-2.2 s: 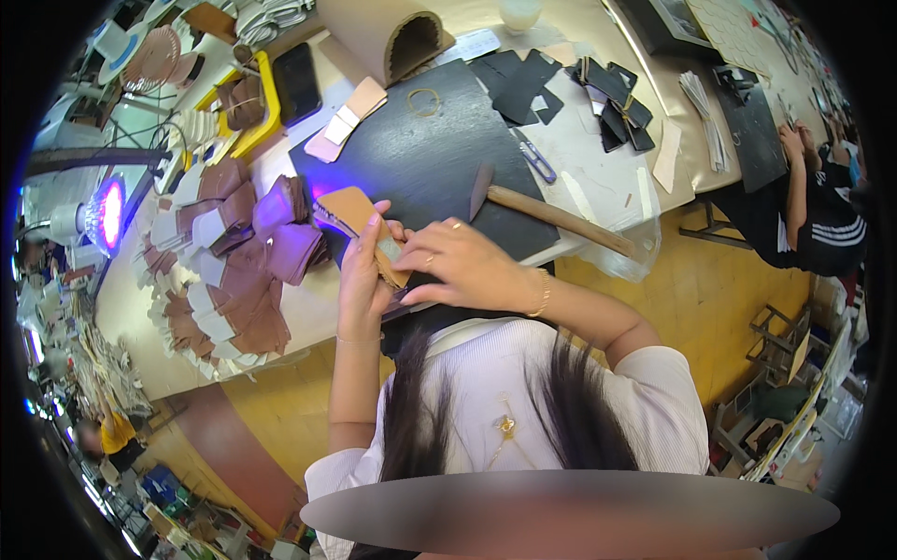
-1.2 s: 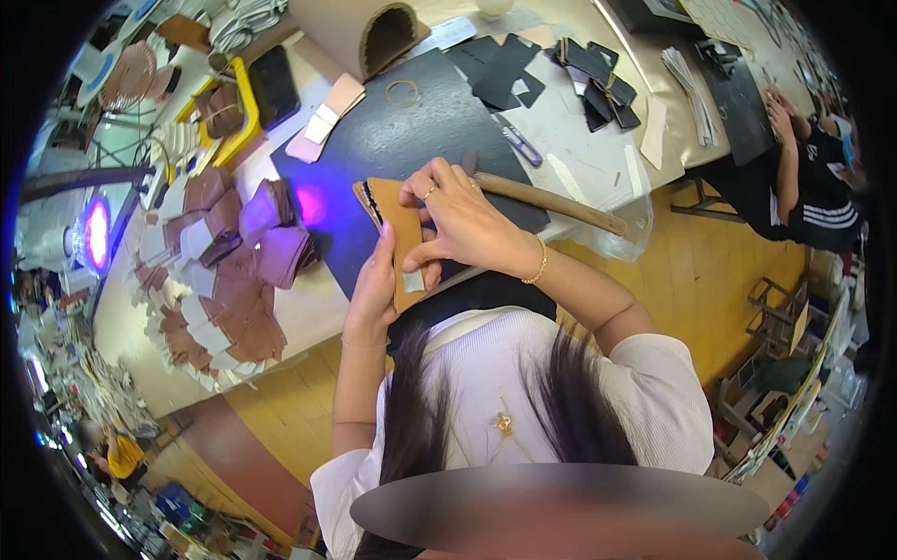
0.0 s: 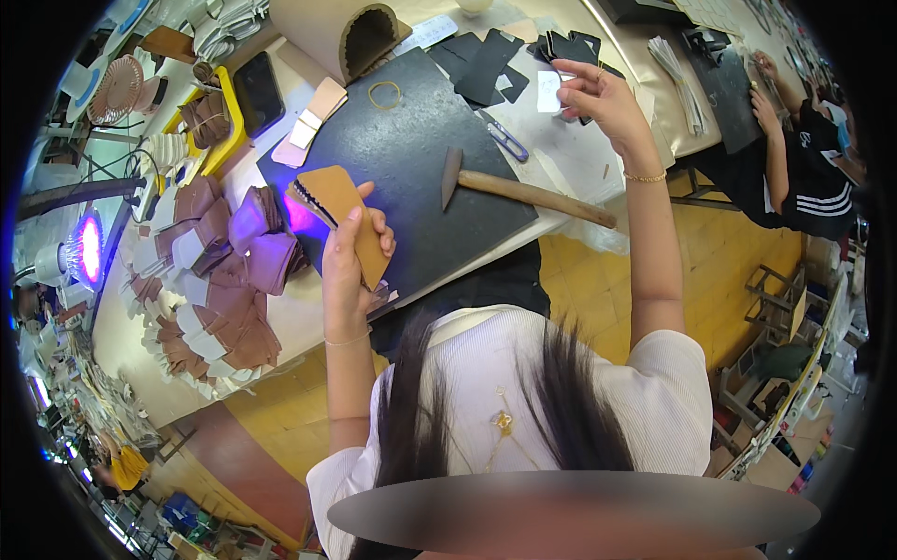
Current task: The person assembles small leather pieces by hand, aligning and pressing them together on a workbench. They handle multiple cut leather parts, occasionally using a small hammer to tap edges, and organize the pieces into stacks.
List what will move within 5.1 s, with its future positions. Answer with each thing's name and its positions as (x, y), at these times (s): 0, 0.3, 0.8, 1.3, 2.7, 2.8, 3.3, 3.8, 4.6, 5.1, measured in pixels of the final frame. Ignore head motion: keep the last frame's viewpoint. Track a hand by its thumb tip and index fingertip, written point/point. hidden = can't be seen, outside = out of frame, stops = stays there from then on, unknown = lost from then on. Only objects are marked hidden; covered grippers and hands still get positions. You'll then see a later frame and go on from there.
stack of tan leather pieces: (345, 218) (379, 212) (394, 212) (384, 214) (413, 224) (425, 246) (353, 207) (413, 238) (607, 64) (608, 74)
white paper label: (551, 92) (494, 126) (414, 208) (395, 215) (407, 234) (412, 252) (358, 216) (417, 234) (613, 63) (612, 67)
yellow rubber band: (384, 95) (384, 95) (384, 95) (384, 95) (430, 170) (419, 178) (401, 194) (405, 237) (551, 112) (611, 68)
left hand: (359, 207)/(372, 187) (362, 192)/(412, 179) (345, 190)/(426, 195) (410, 221)/(411, 207) (423, 249)/(407, 214) (420, 266)/(410, 230) (369, 226)/(351, 199) (420, 251)/(393, 206) (416, 219)/(394, 186) (455, 112)/(439, 94)
right hand: (558, 91)/(552, 65) (505, 121)/(494, 100) (423, 195)/(412, 181) (463, 149)/(459, 122) (413, 224)/(392, 153) (428, 244)/(386, 172) (444, 168)/(439, 100) (422, 254)/(410, 193) (575, 95)/(568, 70) (622, 191)/(620, 179)

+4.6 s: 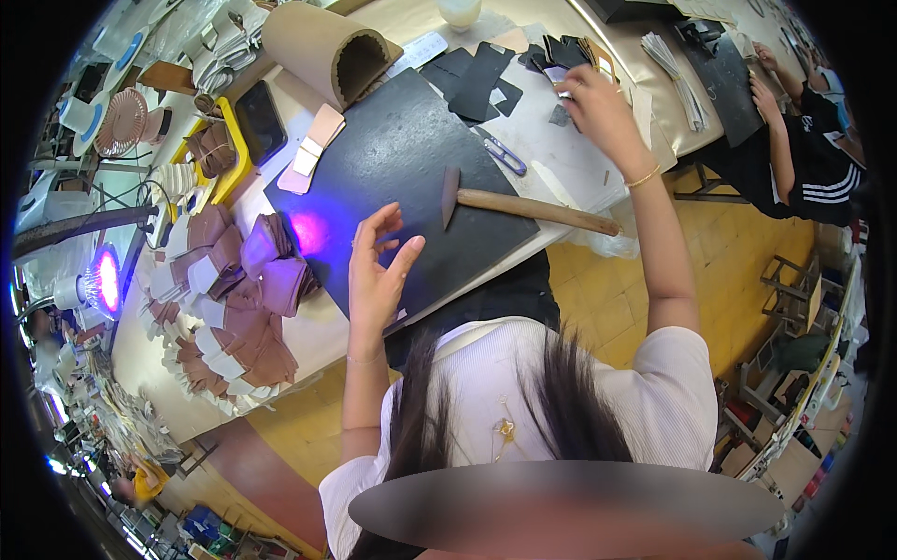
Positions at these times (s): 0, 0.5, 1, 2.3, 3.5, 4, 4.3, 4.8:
yellow rubber band: (547, 122) (604, 72) stops
pair of black leather pieces: (479, 80) (479, 80) (482, 74) (420, 287) (356, 244) (386, 178) stops
beige leather piece: (510, 39) (510, 39) (510, 39) (510, 39) (510, 39) (510, 39) (510, 39) (493, 48)
left hand: (419, 239)/(396, 207) (451, 131)/(434, 113) (480, 97)/(458, 83) (426, 297)/(413, 220) (348, 219)/(350, 216) (380, 172)/(362, 147) (400, 191)/(369, 155) (403, 190)/(385, 162)
right hand: (570, 102)/(561, 76) (625, 196)/(622, 183) (626, 190)/(628, 171) (442, 236)/(447, 225) (633, 208)/(635, 206) (655, 173)/(657, 170) (618, 100)/(620, 93) (514, 50)/(511, 33)

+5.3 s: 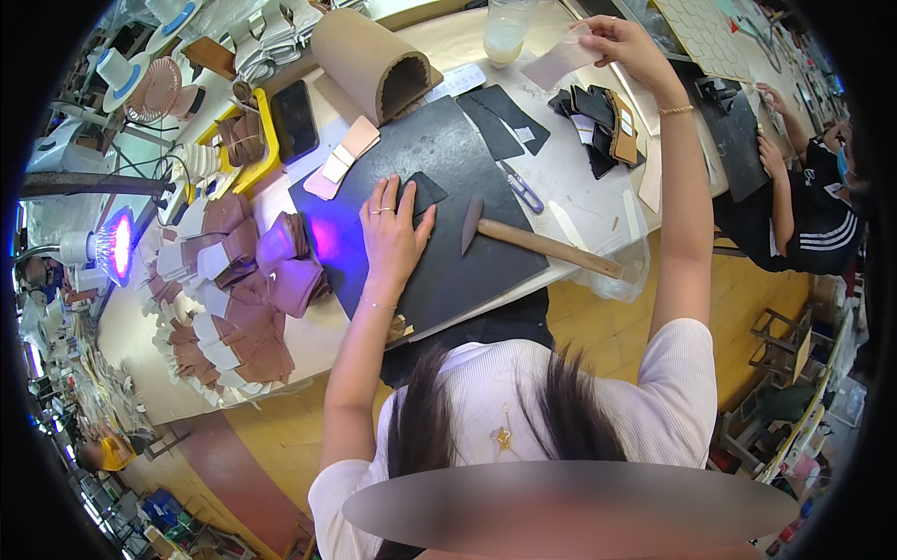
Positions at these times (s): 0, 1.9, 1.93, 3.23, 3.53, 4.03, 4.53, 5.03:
pair of black leather pieces: (418, 195) (421, 215) (421, 215) (390, 202) (395, 201) (170, 326) (403, 196) (403, 196)
beige leather piece: (561, 59) (555, 76) (562, 72) (522, 72) stops
yellow rubber band: (341, 160) (341, 160) (341, 160) (341, 160) (341, 160) (341, 160) (344, 155) (322, 163)
left hand: (428, 210)/(412, 184) (411, 192)/(379, 153) (417, 205)/(386, 164) (379, 215)/(369, 193) (375, 212)/(367, 201) (182, 328)/(164, 304) (350, 171)/(327, 149) (310, 157)/(321, 147)
right hand: (579, 38)/(573, 31) (569, 48)/(560, 37) (568, 46)/(562, 35) (646, 173)/(651, 176) (658, 173)/(660, 174) (684, 176)/(700, 163) (656, 160)/(661, 143) (613, 162)/(612, 148)

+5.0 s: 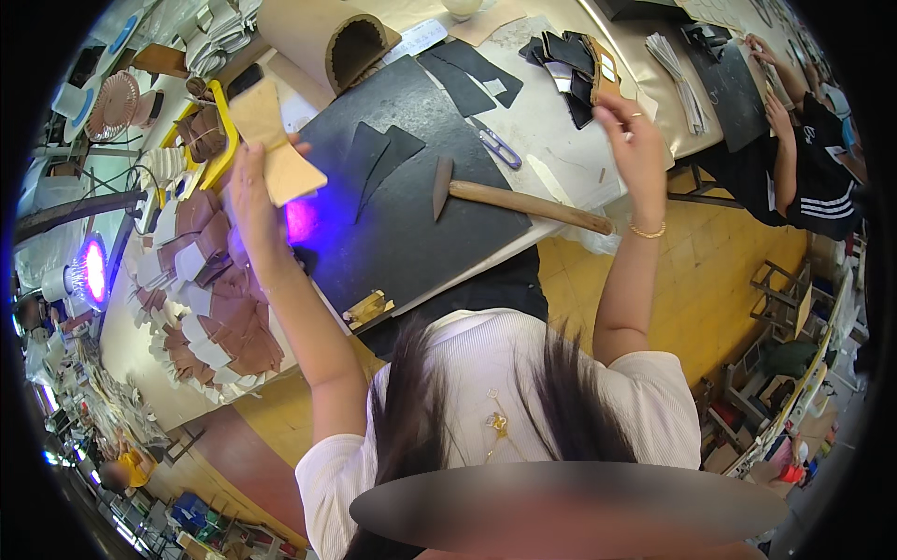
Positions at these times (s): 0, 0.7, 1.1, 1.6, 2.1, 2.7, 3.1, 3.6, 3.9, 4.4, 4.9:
peach leather piece: (278, 143) (417, 204) (431, 302) (436, 224) (444, 227) (449, 222) (442, 227) (472, 223) (430, 231) (463, 108) (425, 118)
pink and tan leather piece: hidden hidden (449, 286) (395, 202) (414, 199) (416, 208) (416, 212) (442, 220) (397, 228) (406, 251) (385, 237)
tan leather piece with pink back: hidden hidden hidden hidden (391, 193) (397, 190) (411, 180) (460, 187) (392, 200) (396, 216) (351, 202)
white paper slip: hidden hidden hidden hidden hidden hidden (392, 219) (300, 149) stops
yellow rubber band: (278, 146) (409, 217) (499, 172) (584, 136) stops
translucent backing film: hidden hidden hidden hidden hidden hidden hidden hidden hidden (407, 250) (386, 230)
left hand: (264, 142)/(277, 129) (425, 225)/(422, 191) (420, 302)/(435, 278) (422, 244)/(412, 213) (406, 229)/(412, 213) (398, 229)/(407, 211) (393, 228)/(399, 204) (351, 172)/(316, 147) (401, 229)/(410, 221) (411, 236)/(392, 234) (372, 208)/(373, 188)
right hand: (595, 110)/(593, 95) (420, 214)/(426, 199) (546, 137)/(547, 144) (484, 172)/(474, 154) (439, 193)/(436, 182) (439, 189)/(439, 180) (443, 194)/(444, 176) (487, 206)/(489, 184) (427, 221)/(425, 181) (423, 71)/(405, 48) (426, 211)/(425, 189)

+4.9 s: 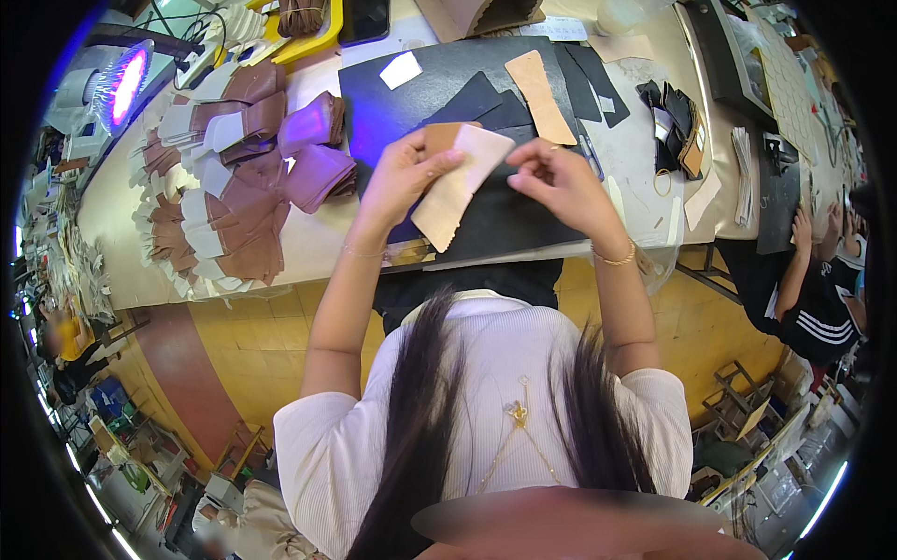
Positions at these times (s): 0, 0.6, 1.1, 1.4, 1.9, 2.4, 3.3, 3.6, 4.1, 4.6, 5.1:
beige leather piece: (622, 48) (622, 48) (622, 48) (622, 48) (622, 48) (622, 48) (622, 48) (622, 48) (622, 48) (644, 57) (581, 83)
pink and tan leather piece: (460, 188) (485, 171) (492, 196) (485, 229) (421, 170) (438, 181) (458, 174) (449, 176) (438, 150) (435, 140) (442, 142)
tan leather piece with pink back: (440, 140) (446, 170) (453, 199) (457, 219) (390, 144) (402, 166) (448, 218) (445, 222) (467, 221) stops
translucent backing film: (462, 182) (488, 167) (495, 195) (506, 229) (699, 277) hidden hidden hidden hidden hidden hidden
black leather piece: (600, 85) (600, 85) (600, 85) (600, 85) (600, 85) (600, 85) (600, 85) (600, 85) (596, 82) (629, 100) (518, 117)
small grey tape patch: (607, 104) (607, 104) (607, 104) (607, 104) (607, 104) (607, 104) (607, 104) (607, 104) (607, 104) (627, 113) (560, 161)
left hand: (463, 155)/(464, 137) (478, 190)/(479, 158) (492, 207)/(493, 176) (463, 182)/(470, 168) (386, 145)/(387, 123) (413, 169)/(401, 158) (525, 279)/(510, 212) (514, 271)/(508, 212) (491, 198)/(476, 141) (480, 206)/(465, 148) (515, 113)/(531, 123)
right hand: (509, 182)/(513, 161) (495, 178)/(496, 169) (501, 203)/(503, 197) (538, 220)/(541, 216) (696, 274)/(696, 268) (679, 257)/(678, 253) (458, 169)/(462, 160) (460, 166)/(465, 136) (602, 83)/(615, 77) (615, 88)/(627, 93) (551, 138)/(556, 123)

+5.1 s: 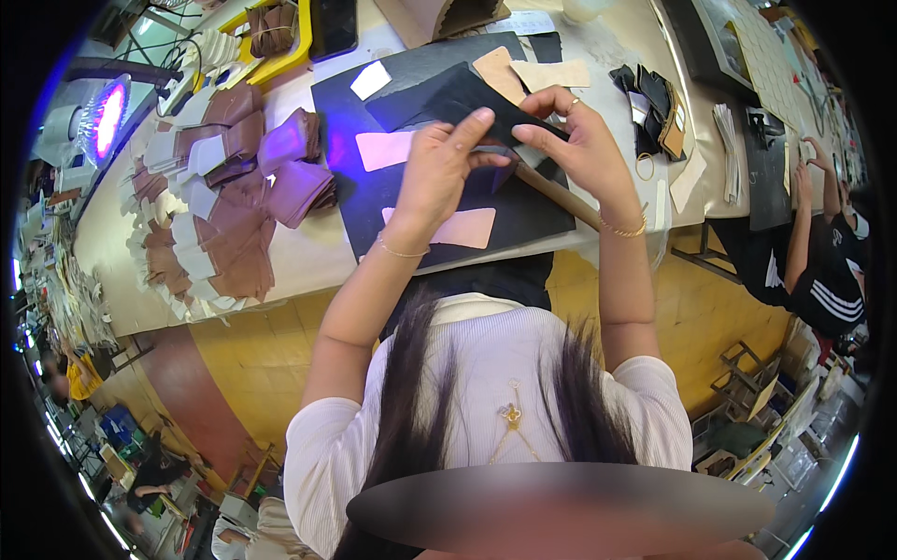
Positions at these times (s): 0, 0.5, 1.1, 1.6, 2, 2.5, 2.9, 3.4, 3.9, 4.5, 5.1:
black leather piece: (486, 115) (458, 120) (412, 115) (450, 199) (459, 236) (447, 253) (445, 233) stops
small grey tape patch: (530, 154) (501, 176) hidden hidden hidden hidden hidden hidden hidden hidden hidden
left hand: (482, 111)/(500, 119) (470, 118)/(473, 147) (404, 118)/(415, 135) (427, 213)/(438, 181) (423, 243)/(416, 198) (396, 244)/(392, 254) (396, 225)/(393, 238) (398, 225)/(393, 239) (399, 225)/(394, 239) (394, 237)/(374, 240) (433, 273)/(423, 222)
right hand: (521, 132)/(526, 116) (507, 173)/(515, 158) (671, 228)/(673, 222) (674, 219)/(681, 213) (503, 239)/(499, 235) (493, 253)/(500, 260) (491, 230)/(499, 245) (488, 226)/(499, 241) (489, 227)/(500, 243) (484, 236)/(503, 226) (497, 277)/(503, 226)

